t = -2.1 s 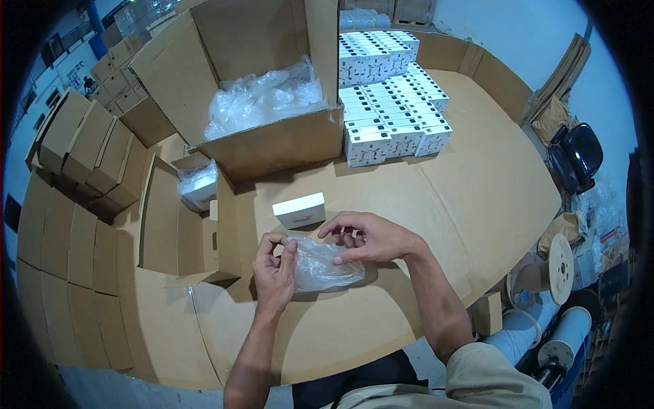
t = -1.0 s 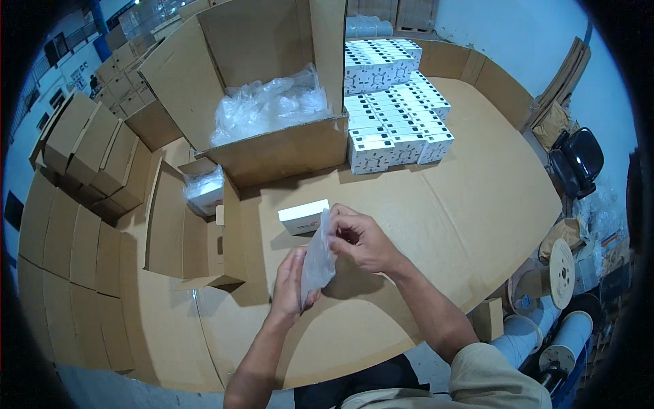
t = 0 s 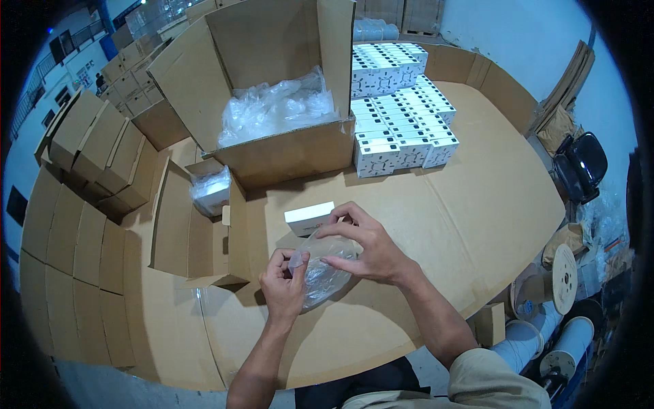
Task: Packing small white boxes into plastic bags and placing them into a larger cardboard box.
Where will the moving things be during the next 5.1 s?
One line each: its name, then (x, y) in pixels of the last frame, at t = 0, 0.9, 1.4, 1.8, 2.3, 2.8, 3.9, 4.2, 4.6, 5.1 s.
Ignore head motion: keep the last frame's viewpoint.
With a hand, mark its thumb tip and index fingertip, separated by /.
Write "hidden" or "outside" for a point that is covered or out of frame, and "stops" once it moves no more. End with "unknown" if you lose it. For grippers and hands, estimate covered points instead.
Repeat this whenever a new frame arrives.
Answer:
clear plastic bag: (322, 269) (317, 268) (329, 276) (332, 263) (301, 248) (287, 251) (305, 265) (311, 267) (307, 264) (328, 258)
left hand: (306, 253)/(301, 261) (276, 255)/(289, 266) (331, 276)/(311, 259) (314, 261)/(315, 263) (264, 246)/(279, 239) (247, 244)/(264, 251) (266, 241)/(281, 254) (266, 245)/(279, 256) (266, 244)/(270, 245) (330, 268)/(312, 246)
right hand: (330, 259)/(322, 236) (344, 241)/(350, 230) (329, 271)/(328, 258) (344, 248)/(339, 226) (321, 249)/(320, 239) (314, 261)/(318, 258) (329, 237)/(333, 248) (329, 232)/(330, 242) (319, 240)/(326, 242) (363, 204)/(365, 196)

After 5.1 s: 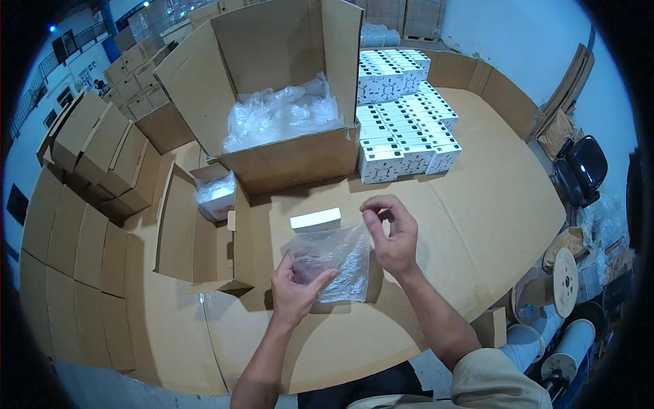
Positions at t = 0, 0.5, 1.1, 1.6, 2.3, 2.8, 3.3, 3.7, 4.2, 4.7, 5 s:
clear plastic bag: (332, 264) (325, 266) (328, 269) (328, 258) (311, 251) (324, 255) (319, 254) (319, 256) stops
small white box with logo: (316, 223) (316, 223) (316, 223) (316, 223) (322, 219) (346, 187) (334, 201) (330, 211) (334, 212) (324, 228) (322, 231)
left hand: (335, 273)/(317, 251) (327, 268)/(309, 253) (337, 278)/(322, 254) (335, 274)/(319, 255) (323, 264)/(305, 248) (331, 272)/(315, 247) (327, 270)/(311, 246) (325, 267)/(310, 249) unknown
right hand: (367, 210)/(369, 202) (340, 251)/(343, 243) (335, 266)/(330, 256) (356, 230)/(350, 223) (344, 225)/(334, 204) (365, 199)/(374, 185) (359, 204)/(363, 198) (356, 211)/(359, 206) (359, 209)/(364, 204) (347, 218)/(349, 211) (345, 217)/(348, 213)

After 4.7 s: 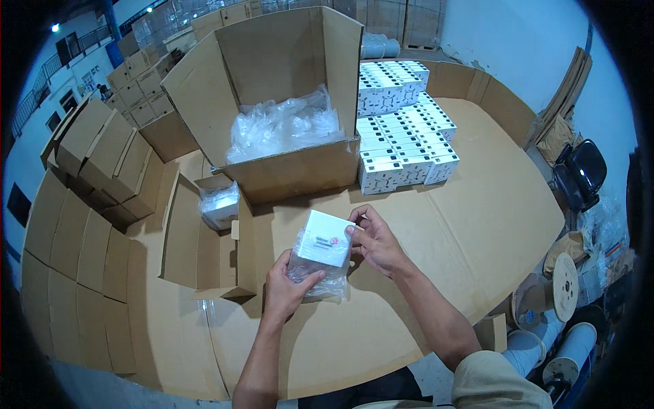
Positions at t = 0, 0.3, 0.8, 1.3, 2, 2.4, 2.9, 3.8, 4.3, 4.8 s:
clear plastic bag: (320, 266) (320, 269) (318, 255) (319, 246) (320, 244) (323, 247) stops
left hand: (323, 273)/(310, 258) (310, 257)/(309, 254) (312, 244)/(310, 241) (306, 239)/(306, 232) (295, 236)/(304, 232) (316, 249)/(310, 234) (307, 244)/(303, 247) (307, 240)/(294, 232) (320, 260)/(323, 251) (321, 255)/(322, 242)
right hand: (348, 229)/(350, 222) (346, 228)/(349, 223) (346, 224)/(343, 214) (338, 236)/(338, 210) (345, 229)/(339, 217) (338, 246)/(332, 230) (339, 237)/(346, 241) (338, 251)/(329, 237) stops

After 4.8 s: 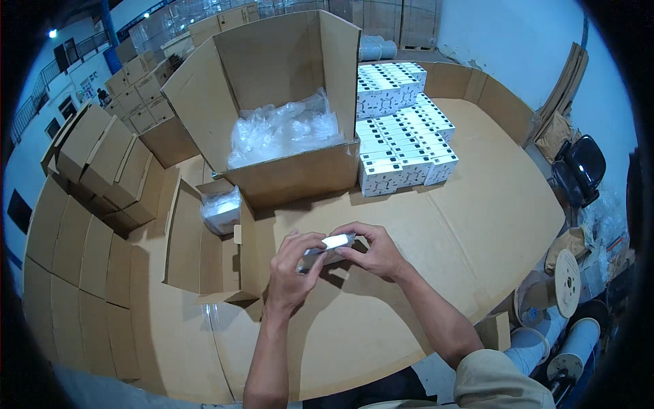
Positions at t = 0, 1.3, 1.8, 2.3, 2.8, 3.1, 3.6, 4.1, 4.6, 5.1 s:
clear plastic bag: (327, 249) (281, 195) (229, 196) (222, 206) (220, 215) stops
small white box with logo: (328, 249) (284, 197) (232, 197) (224, 207) (222, 218) stops
left hand: (323, 257)/(324, 244) (317, 354)/(299, 329) (306, 358)/(298, 344) (307, 359)/(298, 343) (308, 358)/(299, 343) (309, 359)/(299, 343) (310, 359)/(299, 343) (310, 359)/(298, 344) (316, 301)/(309, 278) (317, 254)/(315, 235)
right hand: (341, 251)/(334, 236) (309, 203)/(305, 192) (258, 199)/(256, 188) (248, 203)/(240, 189) (243, 213)/(230, 201) (243, 216)/(232, 206) (240, 218)/(232, 207) (231, 217)/(242, 214) (306, 253)/(298, 236) (414, 148)/(409, 141)

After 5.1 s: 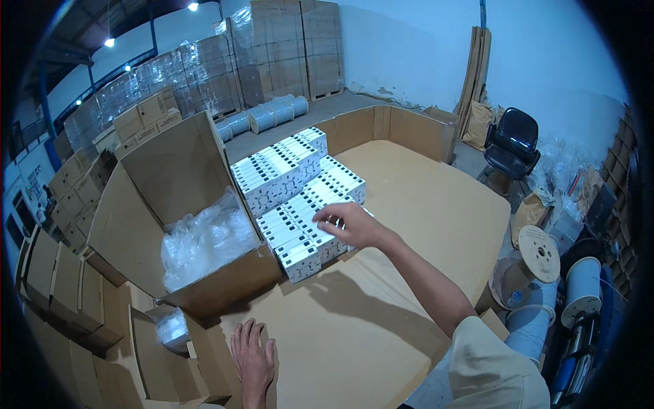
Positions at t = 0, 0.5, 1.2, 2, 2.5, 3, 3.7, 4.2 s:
small white box with logo: hidden (296, 180) (296, 185) (291, 250) (263, 335) (252, 330) (260, 337) (259, 337)
right hand: (321, 227)/(316, 221) (306, 196)/(292, 170) (303, 186)/(293, 176) (309, 256)/(294, 240) (287, 335)/(268, 326) (283, 334)/(273, 325) (289, 335)/(281, 317) (300, 331)/(282, 310)

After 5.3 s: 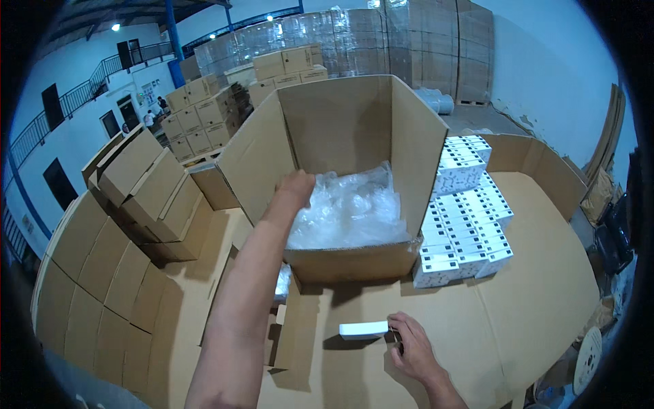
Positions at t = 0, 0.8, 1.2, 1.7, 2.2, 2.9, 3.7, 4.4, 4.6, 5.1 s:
clear plastic bag: hidden (302, 186) (299, 178) (313, 160) (342, 142) (361, 375) (371, 365) stops
left hand: (306, 204)/(304, 191) (311, 174)/(306, 171) (300, 163)/(302, 161) (302, 136)/(299, 135) (321, 101)/(318, 102) (350, 343)/(348, 340) (352, 353)/(343, 341) (354, 358)/(353, 354) (362, 368)/(357, 361) (361, 371)/(351, 362)
right hand: (396, 347)/(391, 325) (396, 349)/(390, 326) (395, 350)/(388, 329) (394, 348)/(388, 326) (414, 329)/(412, 312) (369, 367)/(370, 348) (395, 341)/(393, 340) (392, 346)/(391, 345) stops

